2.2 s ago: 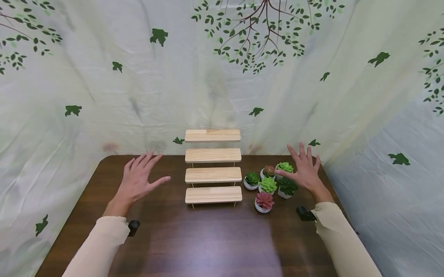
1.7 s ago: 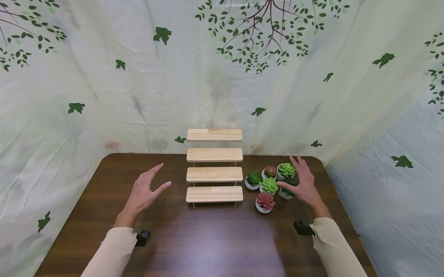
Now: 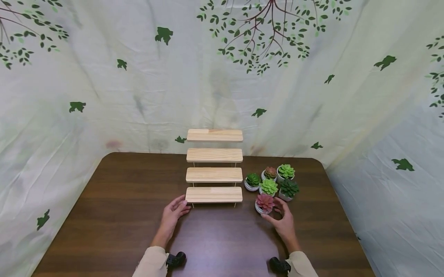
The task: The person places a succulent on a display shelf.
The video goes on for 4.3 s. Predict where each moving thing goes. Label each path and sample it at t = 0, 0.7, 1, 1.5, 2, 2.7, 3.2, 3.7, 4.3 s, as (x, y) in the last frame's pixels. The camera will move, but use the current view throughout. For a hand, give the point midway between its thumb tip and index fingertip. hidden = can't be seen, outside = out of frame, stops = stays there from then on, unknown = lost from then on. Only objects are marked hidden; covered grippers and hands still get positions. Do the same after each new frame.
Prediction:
pink succulent in white pot: (264, 204) (265, 204) (265, 204) (264, 204) (264, 205) (259, 197) (248, 191) (236, 188) (216, 188)
right hand: (262, 206) (260, 205) (259, 206) (258, 205) (258, 206) (252, 198) (242, 192) (230, 190) (211, 189)

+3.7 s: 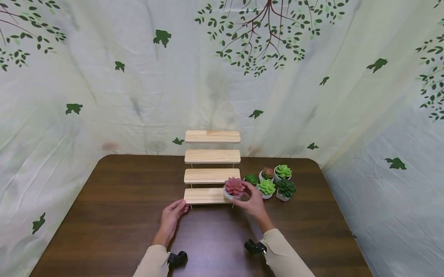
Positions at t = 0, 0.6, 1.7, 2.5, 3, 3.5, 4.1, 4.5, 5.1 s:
pink succulent in white pot: (234, 189) (214, 189) (197, 193) stops
right hand: (229, 190) (209, 190) (192, 194) (190, 194) (191, 194) (205, 195) (241, 189) (268, 182) (287, 186)

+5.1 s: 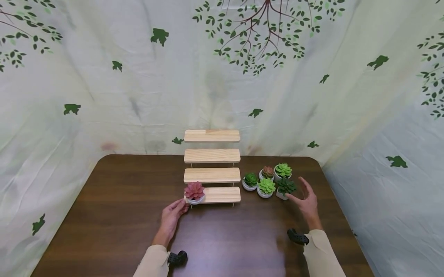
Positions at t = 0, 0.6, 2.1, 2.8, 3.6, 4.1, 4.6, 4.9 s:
dark green succulent in angular pot: (286, 189) (287, 189) (294, 190) (277, 185) (248, 182) (231, 185) (220, 189) (218, 191)
right hand: (287, 185) (280, 191) (287, 191) (271, 188) (243, 184) (228, 186) (218, 191) (215, 193)

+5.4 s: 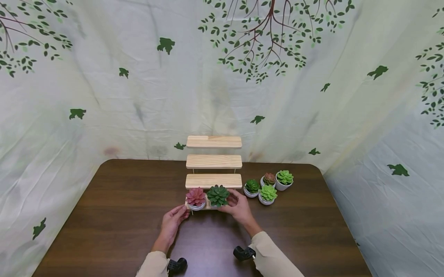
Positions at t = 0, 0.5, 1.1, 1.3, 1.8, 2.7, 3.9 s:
right hand: (215, 199) (215, 200) (219, 200) (229, 202) (261, 208) (265, 200) (263, 196)

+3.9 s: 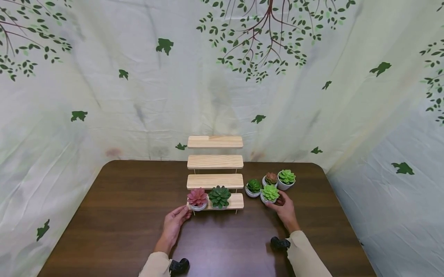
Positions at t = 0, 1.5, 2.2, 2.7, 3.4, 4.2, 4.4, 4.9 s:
lime green succulent in shallow white pot: (270, 195) (262, 199) (249, 197) (243, 198) stops
right hand: (265, 196) (257, 201) (245, 199) (238, 200) (236, 201) (240, 202) (247, 203) (255, 198)

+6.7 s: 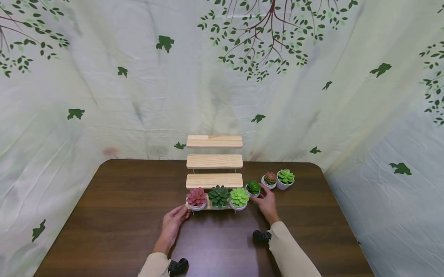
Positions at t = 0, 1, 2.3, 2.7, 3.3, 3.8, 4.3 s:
small green succulent in round white pot: (253, 189) (260, 182) (237, 165) (221, 166) (201, 170) (194, 174) (193, 176)
right hand: (248, 190) (255, 183) (230, 165) (215, 167) (195, 171) (188, 175) (186, 178)

